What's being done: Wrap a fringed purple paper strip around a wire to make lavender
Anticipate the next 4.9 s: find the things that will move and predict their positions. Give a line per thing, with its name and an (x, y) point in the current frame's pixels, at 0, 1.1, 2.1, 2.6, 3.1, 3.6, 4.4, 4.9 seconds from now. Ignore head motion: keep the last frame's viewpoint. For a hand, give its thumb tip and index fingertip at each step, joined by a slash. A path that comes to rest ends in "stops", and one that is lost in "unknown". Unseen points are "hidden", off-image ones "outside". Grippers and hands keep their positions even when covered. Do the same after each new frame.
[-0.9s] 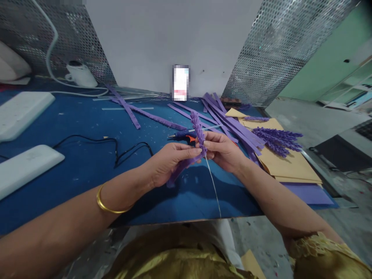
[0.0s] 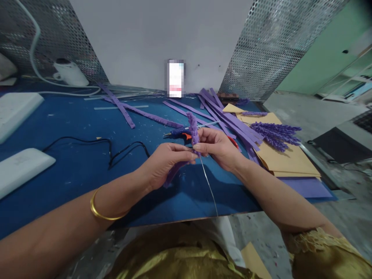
purple paper lavender sprig on wire: (195, 140) (194, 143) (176, 131) stops
left hand: (200, 157)/(199, 158) (199, 159)/(200, 159) (190, 136)/(186, 137) (191, 137)/(186, 140) (186, 129)/(182, 134) (184, 126)/(184, 124) (188, 130)/(186, 126) (186, 129)/(184, 132)
right hand: (192, 147)/(197, 144) (187, 149)/(197, 147) (186, 150)/(190, 154) (185, 151)/(189, 154) (187, 150)/(191, 154) (193, 147)/(192, 151) stops

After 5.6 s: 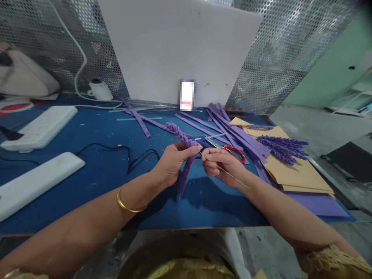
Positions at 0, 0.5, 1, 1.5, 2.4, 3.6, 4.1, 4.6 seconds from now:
purple paper lavender sprig on wire: (190, 143) (191, 143) (196, 150) (195, 151) (198, 152) (197, 148) stops
left hand: (206, 147)/(201, 146) (202, 142)/(198, 144) (201, 140)/(196, 147) (205, 147)/(198, 156) (207, 149)/(200, 159) (199, 143)/(195, 147) (201, 143)/(197, 147) (201, 144)/(197, 149)
right hand: (205, 156)/(204, 159) (206, 157)/(204, 160) (206, 149)/(206, 151) (199, 160)/(204, 162) (203, 156)/(207, 161) (202, 154)/(209, 163) stops

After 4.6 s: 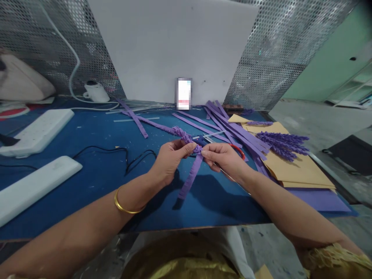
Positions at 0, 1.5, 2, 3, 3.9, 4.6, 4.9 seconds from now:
purple paper lavender sprig on wire: (195, 147) (184, 143) (187, 144) (169, 130) (173, 132) stops
blue hot glue gun: (199, 141) (199, 141) (201, 143) (225, 135) (203, 146) stops
left hand: (198, 143)/(194, 148) (195, 142)/(191, 148) (195, 141)/(193, 146) (175, 125)/(174, 128) (180, 126)/(179, 129) stops
right hand: (200, 152)/(208, 160) (205, 146)/(206, 153) (203, 148)/(207, 153) (217, 145)/(215, 143) (200, 157)/(205, 157) (200, 156)/(207, 157) (200, 157)/(207, 158)

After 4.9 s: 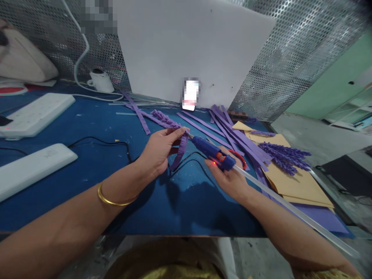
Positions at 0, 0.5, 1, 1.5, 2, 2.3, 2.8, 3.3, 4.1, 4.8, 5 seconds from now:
purple paper lavender sprig on wire: (181, 133) (181, 132) (181, 131) (180, 130) (180, 131) (180, 131) (179, 131) (170, 126) (177, 125) (178, 121) (185, 124)
blue hot glue gun: (212, 151) (212, 152) (211, 153) (210, 154) (210, 155) (209, 156) (208, 157) (220, 151) (200, 145) (203, 150) (199, 149)
left hand: (190, 128)/(188, 130) (190, 128)/(187, 130) (189, 127)/(187, 129) (188, 126)/(186, 128) (187, 125)/(185, 128) (187, 126)/(184, 127) (186, 126)/(184, 128) (176, 119)/(175, 123) (185, 120)/(183, 123) (185, 117)/(184, 123) (193, 122)/(191, 129)
right hand: (205, 161)/(212, 163) (205, 161)/(213, 164) (204, 162)/(213, 166) (203, 164)/(214, 168) (203, 165)/(212, 167) (202, 167)/(214, 170) (202, 167)/(212, 170) (212, 159)/(212, 160) (202, 150)/(202, 150) (211, 154)/(212, 152) (207, 124)/(203, 127)

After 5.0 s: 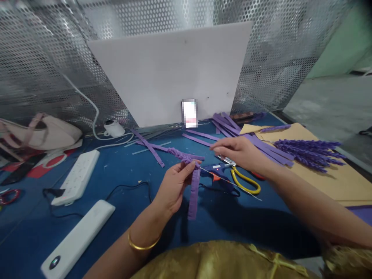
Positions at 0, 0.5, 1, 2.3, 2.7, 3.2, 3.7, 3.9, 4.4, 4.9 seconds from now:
left hand: (199, 161)/(200, 162) (202, 168)/(202, 170) (203, 173)/(203, 178) (202, 173)/(202, 175) (203, 174)/(203, 176) (203, 174)/(203, 176) (205, 176)/(204, 174) (203, 176)/(204, 173) (202, 171)/(200, 173) (202, 172)/(201, 173)
right hand: (213, 153)/(210, 155) (191, 160)/(192, 163) (189, 161)/(191, 165) (192, 167)/(190, 168) (191, 169)/(196, 169) (190, 172)/(198, 167) (186, 172)/(198, 167) (186, 171)/(197, 167) (189, 163)/(191, 164) (187, 165)/(194, 164)

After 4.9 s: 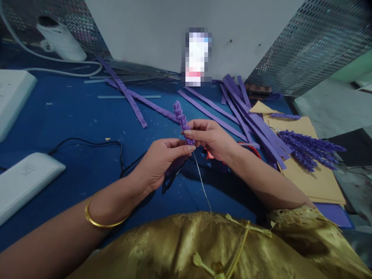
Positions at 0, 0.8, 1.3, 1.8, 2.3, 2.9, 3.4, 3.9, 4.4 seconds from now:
left hand: (200, 149)/(196, 149) (196, 144)/(193, 150) (198, 147)/(195, 149) (199, 148)/(195, 150) (199, 139)/(195, 147) (195, 134)/(192, 142) (195, 143)/(193, 147) (196, 145)/(195, 148) (196, 147)/(195, 149)
right hand: (181, 134)/(190, 135) (184, 132)/(193, 133) (181, 133)/(191, 135) (180, 135)/(188, 136) (183, 132)/(191, 133) (186, 132)/(183, 126) (191, 130)/(188, 127) (186, 137)/(191, 135) (183, 141)/(192, 136)

